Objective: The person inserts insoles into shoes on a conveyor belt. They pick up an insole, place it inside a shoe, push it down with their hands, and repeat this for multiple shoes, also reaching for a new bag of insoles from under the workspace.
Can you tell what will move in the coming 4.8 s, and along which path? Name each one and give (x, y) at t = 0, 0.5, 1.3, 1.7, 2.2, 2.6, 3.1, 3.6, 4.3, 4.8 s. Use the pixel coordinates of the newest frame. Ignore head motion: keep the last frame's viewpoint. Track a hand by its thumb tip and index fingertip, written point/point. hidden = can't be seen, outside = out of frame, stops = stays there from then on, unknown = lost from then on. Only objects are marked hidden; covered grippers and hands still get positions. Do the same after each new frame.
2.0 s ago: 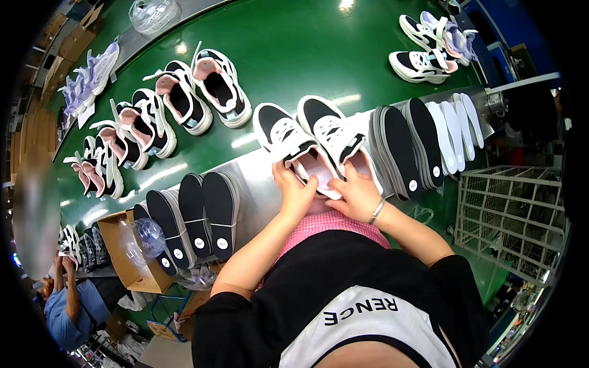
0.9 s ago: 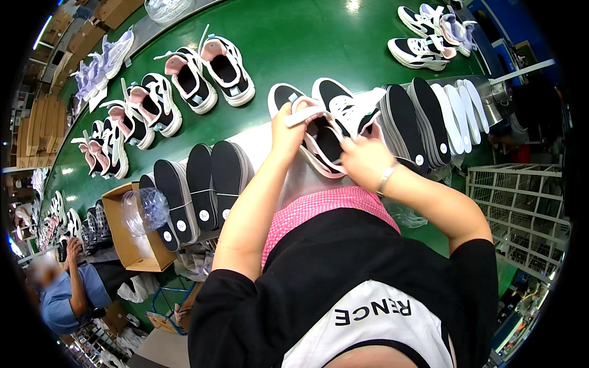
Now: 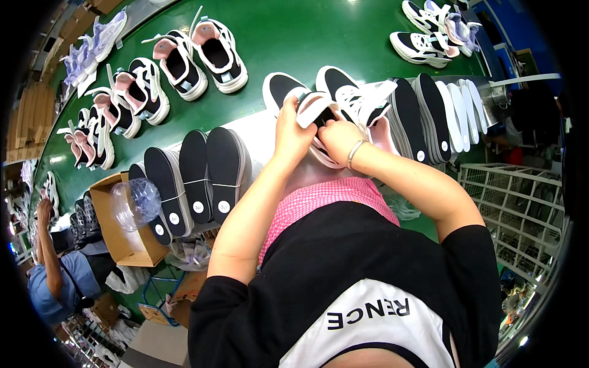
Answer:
black and white sneaker: (302, 118) (301, 117) (315, 121) (319, 119) (324, 120) (327, 120) (334, 120) (322, 118) (352, 101) (352, 101)
black and white sneaker: (355, 106) (355, 106) (355, 106) (355, 106) (355, 106) (355, 106) (355, 106) (355, 106) (388, 108) (383, 108)
black insole: (323, 119) (322, 118) (328, 131) (329, 135) (331, 135) (332, 136) (336, 131) (319, 127) (365, 110) (365, 110)
black insole: (435, 111) (435, 111) (435, 111) (435, 111) (435, 111) (435, 111) (435, 111) (437, 103) (406, 142) (394, 124)
left hand: (307, 121)/(297, 96) (311, 123)/(298, 101) (315, 127)/(311, 103) (313, 127)/(308, 106) (314, 129)/(309, 108) (314, 129)/(310, 109) (344, 172)/(353, 155) (323, 165)/(322, 155) (385, 98)/(372, 96) (376, 97)/(366, 95)
right hand: (324, 140)/(327, 138) (327, 143)/(327, 141) (337, 172)/(333, 157) (346, 174)/(342, 166) (350, 173)/(343, 157) (346, 174)/(339, 165) (367, 157)/(360, 148) (439, 114)/(444, 109) (413, 150)/(414, 154) (407, 149)/(408, 142)

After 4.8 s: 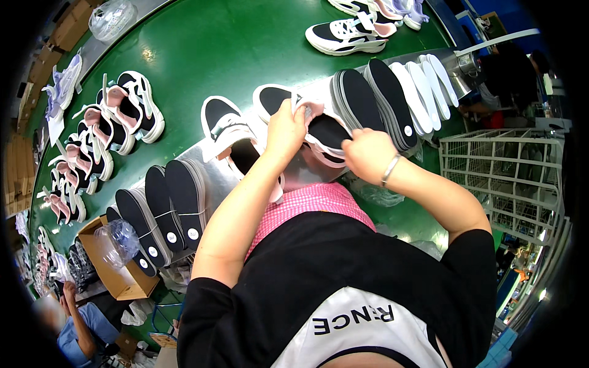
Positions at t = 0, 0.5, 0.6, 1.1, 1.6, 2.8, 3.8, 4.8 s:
black and white sneaker: (236, 145) (236, 145) (236, 145) (236, 145) (236, 145) (236, 145) (218, 95) (172, 75)
black and white sneaker: (305, 124) (304, 124) (304, 123) (307, 123) (309, 125) (317, 120) (267, 104) (210, 62)
black and white sneaker: (348, 36) (348, 36) (348, 36) (348, 36) (348, 36) (348, 36) (348, 36) (296, 60)
black and white sneaker: hidden hidden hidden hidden hidden hidden outside (331, 23)
black insole: (330, 133) (323, 125) (322, 124) (326, 125) (332, 137) hidden (259, 109) (208, 60)
left hand: (303, 107)/(294, 105) (306, 108)/(299, 109) (306, 108)/(300, 109) (308, 107)/(300, 107) (302, 116)/(298, 116) (354, 124)/(341, 103) (247, 109)/(225, 80) (289, 86)/(259, 79)
right hand: (351, 159)/(353, 150) (327, 145)/(331, 144) (329, 145)/(330, 143) (339, 151)/(336, 146) (347, 131)/(337, 117) (360, 120)/(357, 121) (351, 86)/(348, 76) (323, 80)/(334, 70)

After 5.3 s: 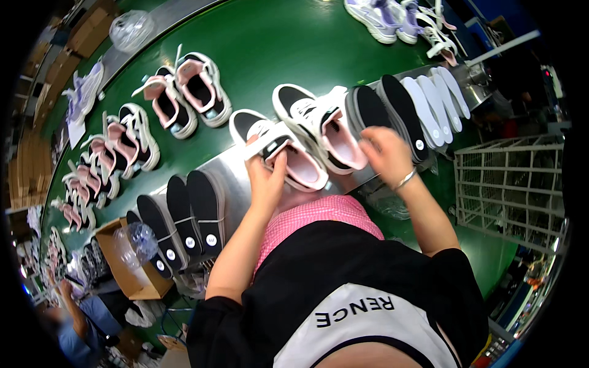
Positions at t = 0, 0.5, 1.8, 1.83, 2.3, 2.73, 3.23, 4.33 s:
black and white sneaker: (278, 150) (283, 147) (284, 147) (285, 147) (288, 145) (292, 143) (294, 142) (294, 139)
black insole: (372, 112) (383, 112) (293, 145) (295, 145) (299, 142) (312, 158) (316, 157) (307, 153)
left hand: (285, 156)/(264, 140) (270, 127)/(275, 125) (289, 152)/(276, 127) (291, 152)/(276, 127) (294, 150)/(280, 124) (298, 146)/(282, 127) (302, 145)/(285, 132) (284, 118)/(286, 119)
right hand: (362, 152)/(367, 137) (386, 131)/(397, 127) (294, 163)/(308, 164) (294, 163)/(309, 164) (298, 159)/(295, 145) (337, 184)/(333, 174) (340, 184)/(332, 172) (314, 142)/(315, 139)

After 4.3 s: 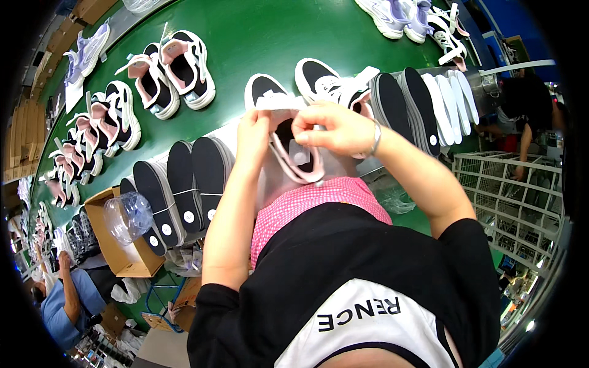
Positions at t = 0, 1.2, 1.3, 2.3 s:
black and white sneaker: (282, 129) (305, 113) stops
black and white sneaker: (333, 92) (355, 104) (354, 106) (347, 102)
black insole: (294, 147) (302, 127) stops
black insole: (421, 106) (431, 98) (433, 98) (366, 114)
left hand: (274, 104)/(277, 105) (365, 103)/(351, 84) (364, 99)/(352, 87) (349, 95)/(347, 89)
right hand: (303, 137)/(305, 132) (419, 121)/(431, 115) (429, 118)/(439, 115) (352, 132)/(358, 132)

